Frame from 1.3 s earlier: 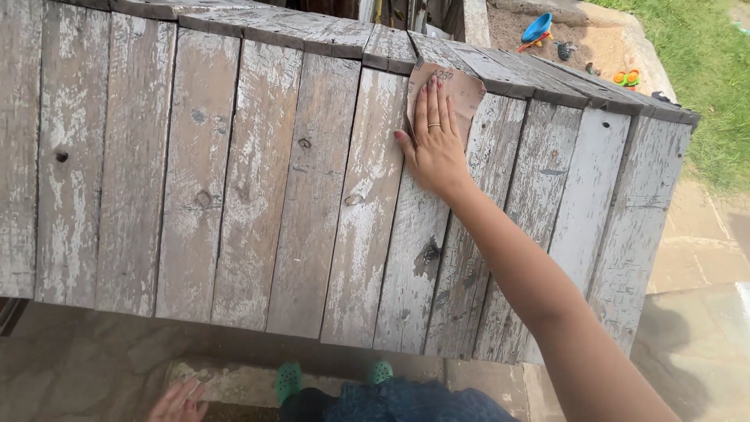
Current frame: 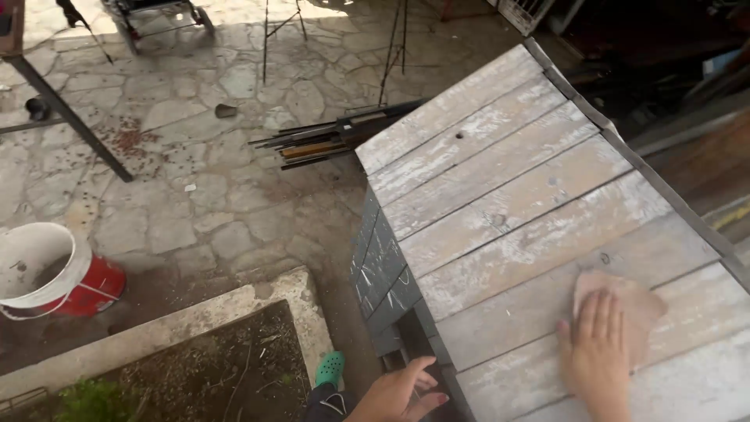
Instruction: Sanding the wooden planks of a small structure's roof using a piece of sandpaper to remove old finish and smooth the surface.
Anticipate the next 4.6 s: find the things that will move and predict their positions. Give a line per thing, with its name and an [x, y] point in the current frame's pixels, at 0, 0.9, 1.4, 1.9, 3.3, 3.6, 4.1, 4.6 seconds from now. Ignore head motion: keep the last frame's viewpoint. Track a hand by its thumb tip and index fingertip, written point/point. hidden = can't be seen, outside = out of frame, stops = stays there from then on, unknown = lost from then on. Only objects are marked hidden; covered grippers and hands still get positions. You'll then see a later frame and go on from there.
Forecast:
reddish sandpaper sheet: [616, 316] [563, 196] [553, 162] [520, 199] [398, 391] [386, 388] [401, 357] [467, 386]
left hand: [442, 393]/[434, 357] [390, 297]/[383, 276] [352, 290]/[342, 268] [369, 347]/[351, 312] [389, 406]/[382, 376] [385, 409]/[387, 377] [401, 379]/[389, 349] outside/[451, 388]
right hand: [575, 318]/[612, 294] [517, 199]/[546, 174] [506, 165]/[535, 144] [492, 219]/[496, 190] [397, 336]/[404, 347] [392, 340]/[401, 350] [447, 335]/[436, 330] [508, 378]/[496, 369]

